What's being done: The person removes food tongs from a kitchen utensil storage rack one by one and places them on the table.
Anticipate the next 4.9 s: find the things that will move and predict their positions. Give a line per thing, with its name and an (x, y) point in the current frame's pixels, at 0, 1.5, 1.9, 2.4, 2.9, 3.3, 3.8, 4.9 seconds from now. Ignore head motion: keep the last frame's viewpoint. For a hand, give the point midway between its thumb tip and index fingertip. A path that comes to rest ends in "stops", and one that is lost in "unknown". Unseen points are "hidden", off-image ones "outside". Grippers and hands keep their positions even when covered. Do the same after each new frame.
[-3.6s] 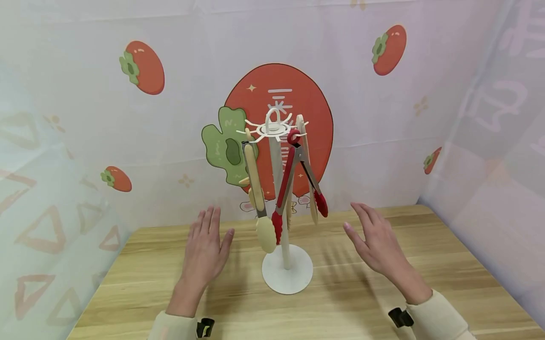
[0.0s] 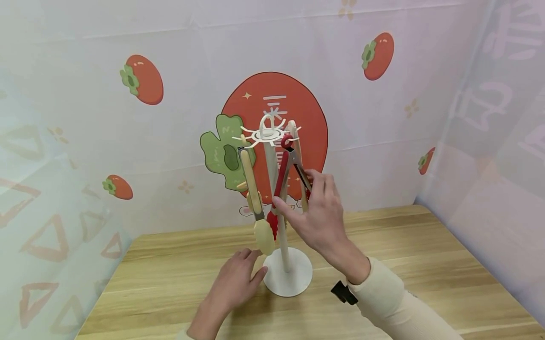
red silicone and steel tongs: (290, 183) (312, 187) (332, 193) (351, 203) (358, 215) (364, 225) (371, 233) (381, 247)
left hand: (260, 263) (250, 257) (244, 252) (241, 249) (234, 239) (229, 228) (229, 214) (228, 195)
right hand: (286, 187) (306, 187) (327, 192) (346, 202) (353, 213) (360, 221) (367, 227) (375, 243)

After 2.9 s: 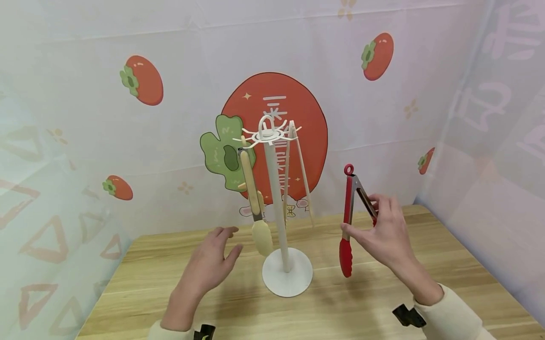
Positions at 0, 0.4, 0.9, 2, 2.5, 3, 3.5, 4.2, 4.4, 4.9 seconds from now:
red silicone and steel tongs: (358, 215) (363, 225) (371, 233) (380, 247) (386, 252) (390, 254) (393, 257) stops
left hand: (234, 239) (229, 228) (228, 214) (227, 196) (231, 196) (236, 193) (240, 191) (243, 188) stops
right hand: (353, 213) (360, 221) (367, 227) (375, 243) (380, 248) (385, 252) stops

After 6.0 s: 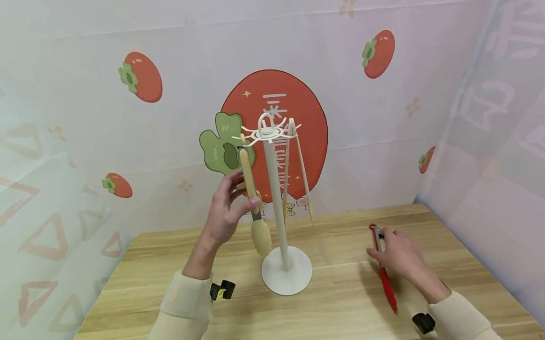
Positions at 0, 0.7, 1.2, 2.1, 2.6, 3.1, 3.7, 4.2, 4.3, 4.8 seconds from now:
yellow silicone and steel tongs: (252, 198) (251, 197) (249, 196) (232, 199) (227, 204) (223, 211) (215, 218) (207, 226) (205, 228) (198, 237)
left hand: (248, 184) (247, 185) (245, 184) (228, 188) (224, 194) (218, 200) (210, 209) (202, 215) (200, 217) (194, 224)
right hand: (372, 242) (356, 240) (352, 240) (339, 241) (335, 240) (332, 237) (330, 236) (329, 236) (329, 235) (328, 231)

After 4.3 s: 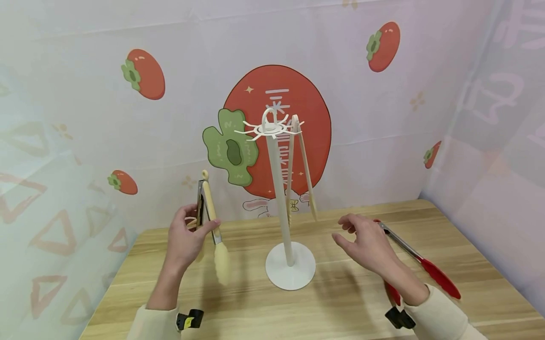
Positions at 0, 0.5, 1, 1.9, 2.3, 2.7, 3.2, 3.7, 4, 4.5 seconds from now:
yellow silicone and steel tongs: (209, 225) (203, 233) (197, 242) (188, 254) (184, 258) (184, 259) (184, 263) (183, 266) (182, 268) (181, 273)
left hand: (204, 214) (198, 221) (193, 229) (182, 243) (179, 248) (179, 252) (179, 256) (179, 259) stops
right hand: (332, 231) (331, 227) (330, 224) (325, 219) (324, 220) (324, 220) (324, 218) (321, 210) (317, 202) (308, 194)

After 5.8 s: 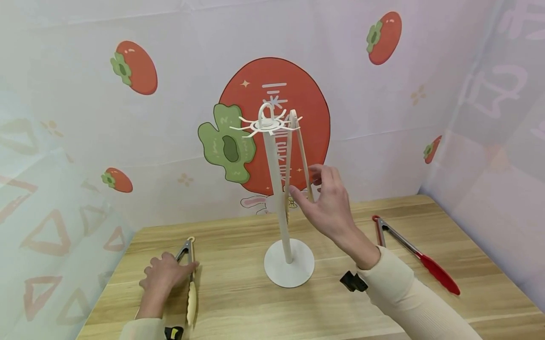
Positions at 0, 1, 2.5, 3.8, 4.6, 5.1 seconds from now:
beige plastic tongs: (296, 163) (296, 163) (297, 165) (320, 165) (334, 216) (337, 231)
left hand: (179, 262) (191, 242) (206, 240) (235, 246) (238, 244) (237, 239)
right hand: (296, 180) (289, 177) (289, 172) (311, 176) (328, 216) (331, 231)

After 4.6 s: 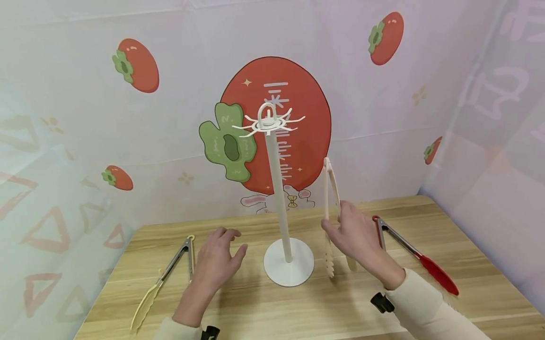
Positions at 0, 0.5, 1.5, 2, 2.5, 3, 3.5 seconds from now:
beige plastic tongs: (335, 215) (337, 230) (341, 241) (344, 255) (345, 259) (346, 261) (346, 264)
left hand: (239, 243) (237, 238) (236, 238) (231, 234) (226, 230) stops
right hand: (328, 215) (331, 230) (333, 240) (334, 251) (335, 255) (335, 257) (335, 260)

